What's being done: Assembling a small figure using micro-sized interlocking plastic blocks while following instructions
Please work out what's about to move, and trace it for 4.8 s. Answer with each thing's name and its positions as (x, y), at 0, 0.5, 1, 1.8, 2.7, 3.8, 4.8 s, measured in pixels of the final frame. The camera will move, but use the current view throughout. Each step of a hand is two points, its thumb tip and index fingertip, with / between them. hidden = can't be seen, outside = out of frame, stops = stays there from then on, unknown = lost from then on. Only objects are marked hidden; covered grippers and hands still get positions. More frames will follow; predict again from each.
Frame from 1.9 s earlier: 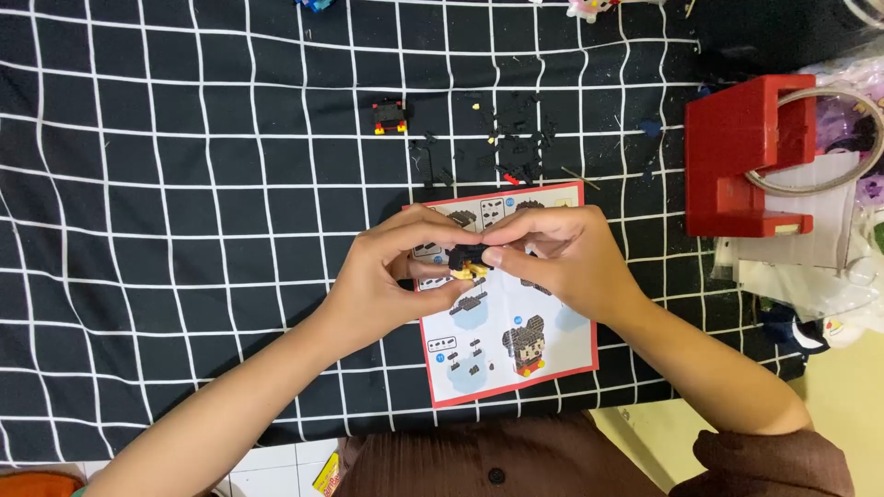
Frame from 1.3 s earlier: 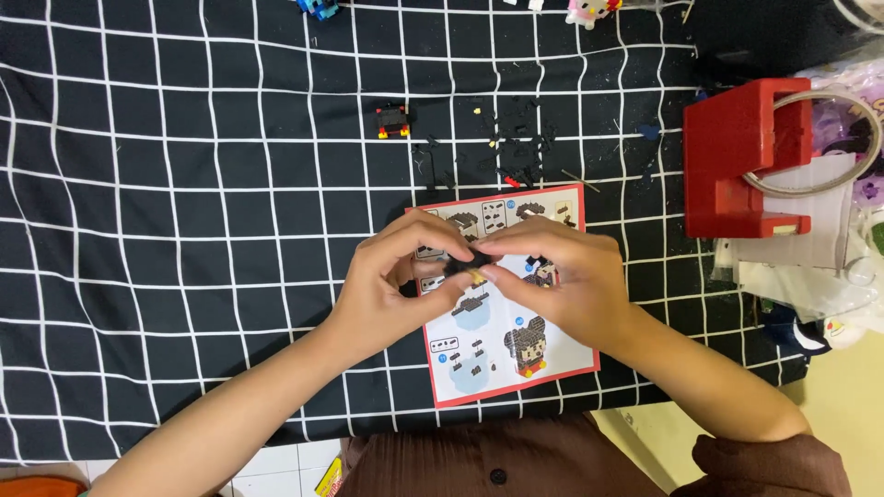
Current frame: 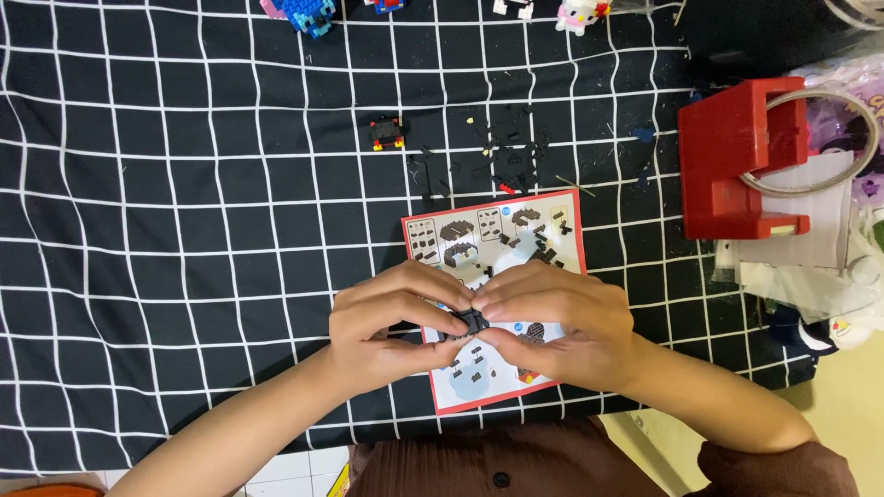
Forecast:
black and cream micro-block figure head: (468, 322) (466, 324) (460, 326) (455, 323) (459, 293) (462, 314) (461, 312)
left hand: (472, 333)/(463, 333) (468, 338)/(456, 334) (473, 336)/(453, 317) (466, 335)/(466, 308) (465, 301)/(463, 274) (469, 324)/(469, 294) (472, 326)/(471, 294)
right hand: (480, 333)/(479, 313) (480, 333)/(476, 325) (481, 331)/(476, 326) (480, 332)/(479, 314) (482, 297)/(477, 304) (480, 318)/(474, 297) (479, 321)/(475, 293)

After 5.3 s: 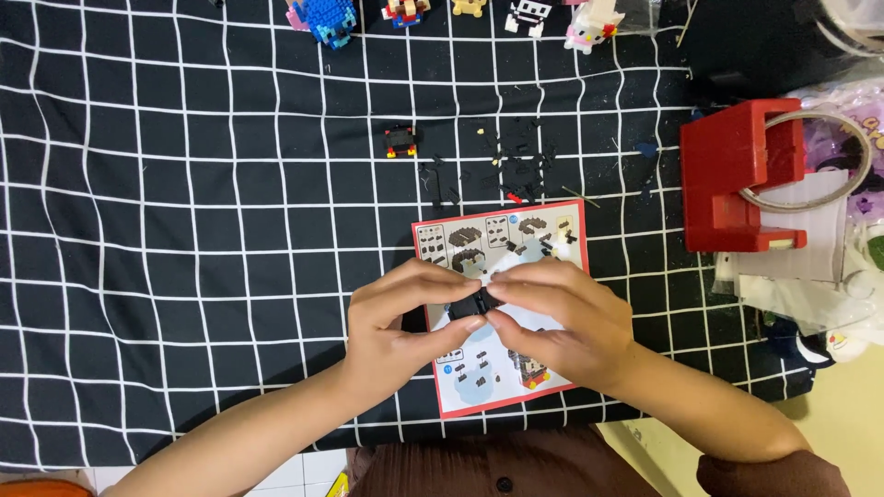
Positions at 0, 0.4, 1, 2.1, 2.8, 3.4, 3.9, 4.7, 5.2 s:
black and cream micro-block figure head: (472, 305) (483, 322) (485, 336) (486, 333) (478, 327) (477, 315) (468, 314) (462, 304) (465, 279)
left hand: (477, 319)/(477, 283) (491, 360)/(481, 304) (496, 385)/(475, 322) (492, 365)/(473, 328) (486, 349)/(468, 315) (482, 335)/(470, 307) (481, 326)/(468, 297) (477, 314)/(463, 289) (477, 284)/(472, 260)
right hand: (487, 311)/(487, 286) (514, 343)/(507, 328) (520, 346)/(515, 330) (517, 340)/(515, 338) (493, 334)/(493, 312) (490, 323)/(490, 299) (493, 322)/(487, 298) (488, 310)/(479, 285) (484, 293)/(478, 266)

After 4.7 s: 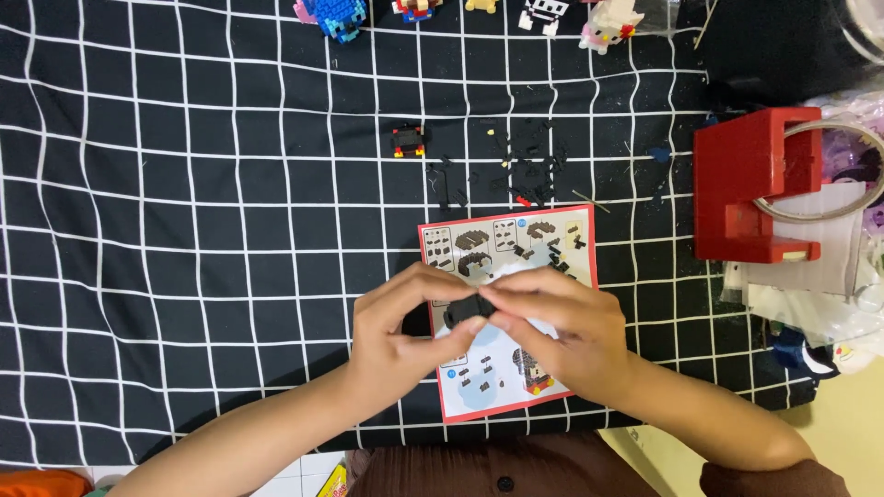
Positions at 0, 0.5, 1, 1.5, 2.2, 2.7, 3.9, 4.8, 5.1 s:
black and cream micro-block figure head: (468, 311) (472, 284) (474, 261) (487, 270) (493, 274) (494, 270) (494, 276) (502, 304) (502, 306)
left hand: (484, 321)/(471, 296) (484, 290)/(479, 265) (460, 266)/(478, 239) (476, 297)/(480, 246) (484, 303)/(481, 261) (483, 296)/(483, 258) (484, 305)/(484, 269) (489, 327)/(484, 299) (483, 317)/(484, 299)
right hand: (494, 316)/(486, 292) (491, 299)/(485, 271) (499, 271)/(491, 252) (503, 281)/(494, 277) (496, 293)/(498, 280) (496, 296)/(493, 277) (497, 294)/(495, 293) (492, 314)/(498, 283) (490, 314)/(499, 288)

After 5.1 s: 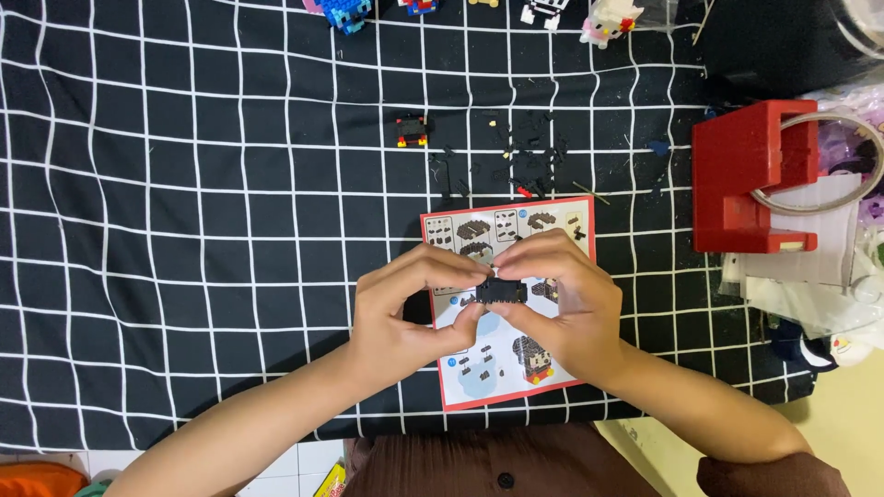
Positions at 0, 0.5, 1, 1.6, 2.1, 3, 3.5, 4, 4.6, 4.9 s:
black and cream micro-block figure head: (501, 291) (500, 303) (504, 304) (503, 311) (500, 319) (501, 316) (482, 294) (495, 269) (486, 259) (496, 267)
left hand: (483, 302)/(484, 283) (486, 308)/(486, 292) (491, 321)/(489, 289) (486, 314)/(489, 295) (489, 325)/(493, 299) (492, 326)/(495, 297) (478, 296)/(482, 274) (478, 277)/(484, 248) (465, 266)/(472, 230) (479, 293)/(487, 237)
right hand: (490, 301)/(499, 274) (487, 313)/(491, 287) (496, 311)/(499, 289) (496, 317)/(494, 293) (496, 329)/(498, 309) (503, 324)/(507, 306) (486, 307)/(484, 281) (512, 267)/(498, 246) (514, 266)/(500, 238) (523, 261)/(510, 242)

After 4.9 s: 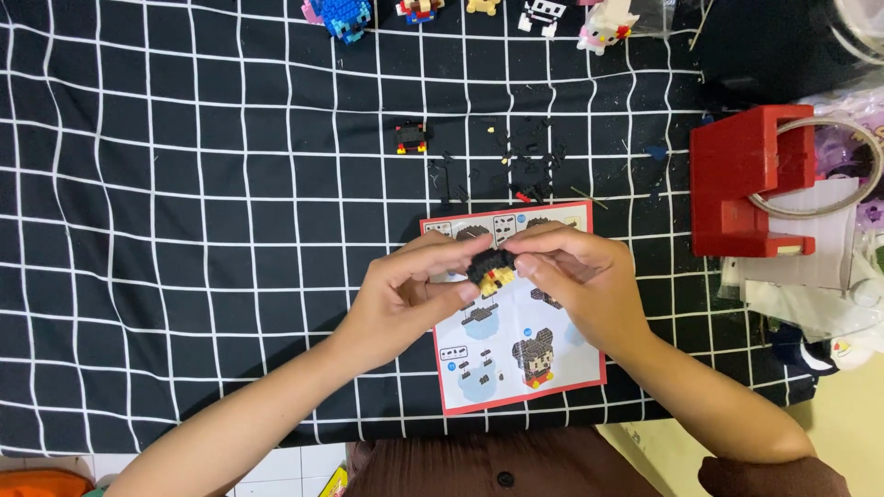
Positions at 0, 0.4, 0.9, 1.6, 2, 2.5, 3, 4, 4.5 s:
black and cream micro-block figure head: (492, 271) (456, 252) (428, 217) (440, 237) (460, 272) (466, 268) (461, 271) (460, 269) (462, 263)
small black micro brick: hidden (519, 245) (519, 245) (516, 254) (514, 259) (511, 259) (509, 258) (482, 270) (491, 260)
left hand: (475, 296)/(482, 241) (450, 281)/(457, 220) (422, 243)/(426, 193) (428, 258)/(445, 214) (446, 295)/(466, 258) (461, 307)/(475, 235) (458, 293)/(470, 240) (482, 289)/(470, 220) (471, 283)/(479, 219)
right hand: (519, 265)/(506, 246) (559, 255)/(546, 243) (553, 242)/(547, 232) (523, 263)/(515, 251) (517, 273)/(512, 252) (532, 272)/(511, 251) (529, 284)/(507, 270) (490, 282)/(490, 270) (495, 271)/(498, 263)

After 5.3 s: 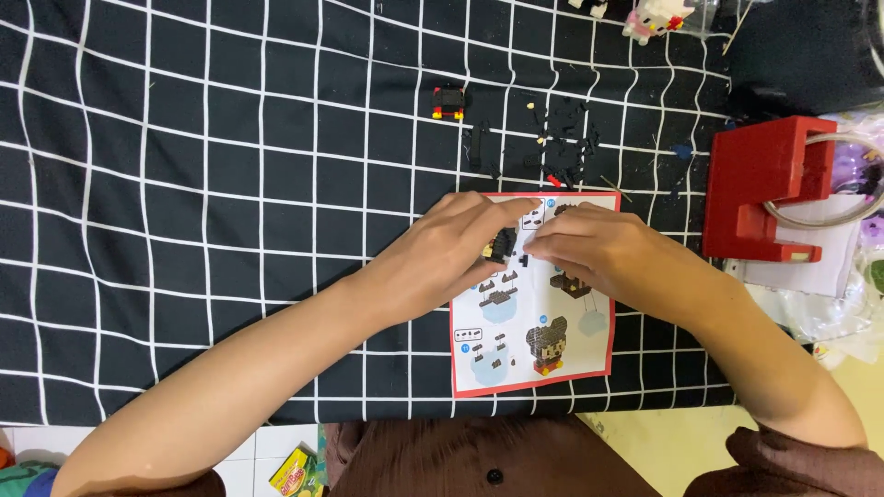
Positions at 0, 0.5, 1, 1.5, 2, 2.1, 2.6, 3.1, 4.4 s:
right hand: (547, 263)/(530, 258) (521, 268)/(500, 270) (506, 267)/(509, 274) (514, 263)/(513, 277) (512, 268)/(511, 273) (512, 269)/(511, 271) (512, 274)/(519, 276) (519, 261)/(523, 272) (524, 267)/(524, 278)

